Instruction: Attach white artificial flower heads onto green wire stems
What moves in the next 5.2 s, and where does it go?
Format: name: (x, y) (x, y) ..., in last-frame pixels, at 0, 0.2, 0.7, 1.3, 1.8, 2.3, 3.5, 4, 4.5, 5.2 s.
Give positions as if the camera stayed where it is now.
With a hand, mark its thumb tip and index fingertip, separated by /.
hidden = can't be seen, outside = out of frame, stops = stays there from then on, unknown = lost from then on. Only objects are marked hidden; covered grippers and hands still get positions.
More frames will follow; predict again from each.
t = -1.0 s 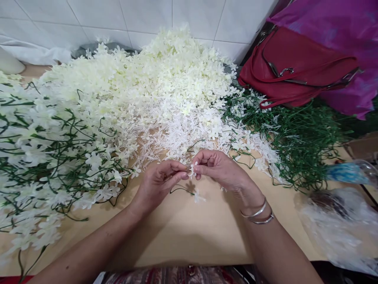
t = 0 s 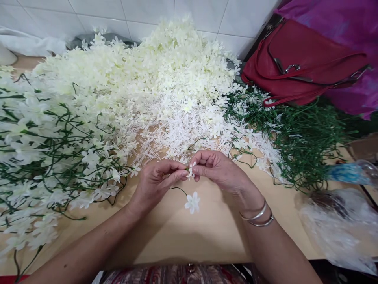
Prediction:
green wire stem with white flowers: (183, 187) (183, 187) (184, 188) (189, 180) (183, 185) (183, 188) (191, 179) hidden hidden hidden
white flower head: hidden hidden hidden hidden hidden hidden hidden hidden (186, 165) (177, 167)
white plastic stamen: hidden hidden hidden hidden hidden hidden hidden hidden (221, 181) (182, 170)
left hand: (187, 171)/(187, 172) (186, 170)/(186, 172) (181, 170)/(185, 172) (186, 171)/(189, 168) (183, 169)/(187, 173) (183, 171)/(186, 174) (174, 165)/(178, 162) unknown
right hand: (188, 170)/(191, 169) (186, 170)/(190, 171) (183, 170)/(190, 172) (190, 168)/(192, 165) (185, 168)/(190, 169) (183, 171)/(190, 170) (197, 163)/(198, 159) (212, 152)/(213, 154) (224, 182)/(220, 185) (179, 167)/(185, 162)

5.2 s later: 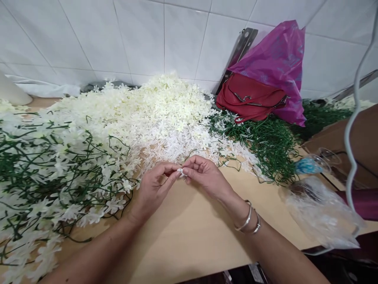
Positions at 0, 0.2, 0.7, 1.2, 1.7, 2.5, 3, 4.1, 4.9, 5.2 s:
white flower head: (180, 172) (179, 168) (177, 170) (178, 167) (179, 171) (183, 172) (184, 171) (188, 171) (192, 170) (205, 160)
white plastic stamen: (184, 173) (202, 167) (196, 175) (191, 169) (192, 172) (186, 173) hidden hidden hidden hidden
left hand: (178, 172)/(181, 170) (175, 170)/(174, 172) (177, 169)/(176, 168) (178, 166)/(175, 163) (181, 169)/(175, 174) (184, 172)/(182, 175) (187, 172)/(187, 171) (185, 178)/(189, 169) (186, 183)/(192, 174) (179, 171)/(184, 166)
right hand: (182, 169)/(185, 168) (197, 160)/(200, 164) (201, 175)/(200, 179) (194, 165)/(193, 165) (188, 173)/(191, 171) (189, 175)/(187, 177) (190, 173)/(187, 176) (190, 175)/(192, 166) (192, 171)/(195, 173) (203, 160)/(208, 163)

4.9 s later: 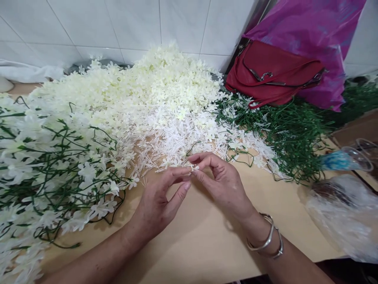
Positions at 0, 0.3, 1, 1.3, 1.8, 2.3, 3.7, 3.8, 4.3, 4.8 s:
forked green wire stem: (192, 146) (192, 146) (199, 139) (189, 139) (191, 162) (187, 168) (184, 186) stops
white flower head: (194, 168) (210, 156) (220, 150) (215, 152) (213, 155) (199, 174) (200, 173) (198, 175) (193, 174) (192, 174)
left hand: (186, 184)/(194, 174) (178, 169)/(183, 163) (192, 147)/(192, 150) (189, 148)/(185, 151) (192, 174)/(185, 167) (186, 168)/(189, 160) (194, 170)/(193, 177) (194, 171)/(193, 177) (190, 173)/(190, 179) (191, 172)/(190, 180)
right hand: (193, 169)/(198, 172) (208, 155)/(214, 159) (220, 147)/(225, 151) (215, 149)/(218, 148) (213, 154)/(214, 152) (197, 175)/(197, 174) (200, 171)/(198, 173) (198, 172)/(197, 174) (191, 172)/(194, 174) (190, 170)/(194, 173)

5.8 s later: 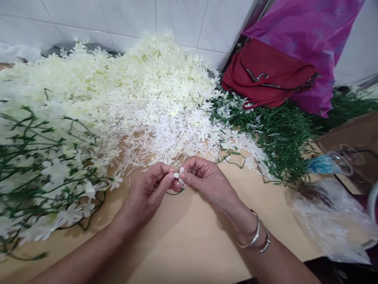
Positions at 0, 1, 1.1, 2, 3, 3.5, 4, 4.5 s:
forked green wire stem: (174, 185) (173, 213) (162, 213) (158, 212) stops
white flower head: (180, 176) (183, 203) (178, 192) stops
forked green wire stem: (224, 155) (222, 155) (218, 157) (196, 164) (198, 183) stops
left hand: (176, 174)/(178, 178) (180, 201)/(180, 208) (176, 193)/(177, 199) (164, 156)/(166, 158) (164, 160)/(162, 159) (162, 160)/(163, 155) (163, 159)/(163, 158) (164, 158)/(167, 153)
right hand: (177, 175)/(182, 174) (221, 144)/(225, 139) (216, 148)/(214, 147) (204, 152)/(203, 153) (225, 140)/(225, 139) (200, 150)/(189, 147) (202, 152)/(202, 154) (185, 163)/(183, 165)

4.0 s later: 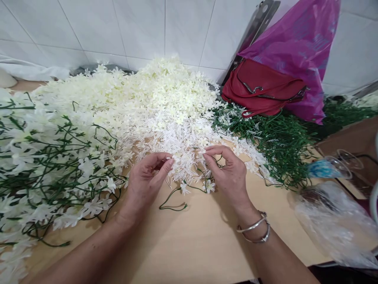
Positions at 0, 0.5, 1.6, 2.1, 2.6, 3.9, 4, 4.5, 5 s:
forked green wire stem: (169, 205) (169, 205) (169, 205) (188, 191) (178, 170) (179, 183) (178, 183) (179, 178) (179, 178)
white flower head: (171, 159) (176, 159) (203, 159) (219, 148) (189, 171) (186, 173) (185, 173) (186, 169) (187, 173)
left hand: (173, 160)/(172, 160) (174, 159)/(176, 155) (185, 180)/(184, 182) (190, 194)/(193, 195) (183, 164)/(180, 165) (182, 171)/(182, 178) (182, 171)/(182, 177) (183, 167)/(182, 165) (183, 171)/(183, 174)
right hand: (207, 154)/(207, 157) (192, 164)/(191, 165) (204, 157)/(204, 158) (217, 148)/(220, 152) (191, 170)/(192, 171) (181, 171)/(186, 177) (181, 171)/(185, 176) (190, 167)/(189, 160) (185, 171)/(187, 170)

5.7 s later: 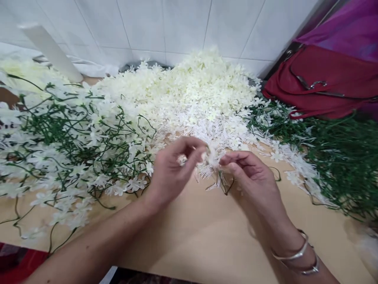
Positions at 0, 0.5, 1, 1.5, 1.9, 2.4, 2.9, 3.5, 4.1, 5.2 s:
forked green wire stem: (225, 185) (225, 185) (229, 170) (256, 158) (257, 156) (246, 156) (227, 173) (218, 172) (205, 172) (203, 191)
right hand: (225, 161)/(225, 158) (240, 154)/(239, 155) (224, 172)/(230, 178) (248, 156)/(248, 160) (249, 154)/(255, 151) (242, 154)/(243, 155) (216, 168)/(220, 176) (232, 162)/(232, 165) (223, 181)/(222, 184) (230, 182)/(233, 190)

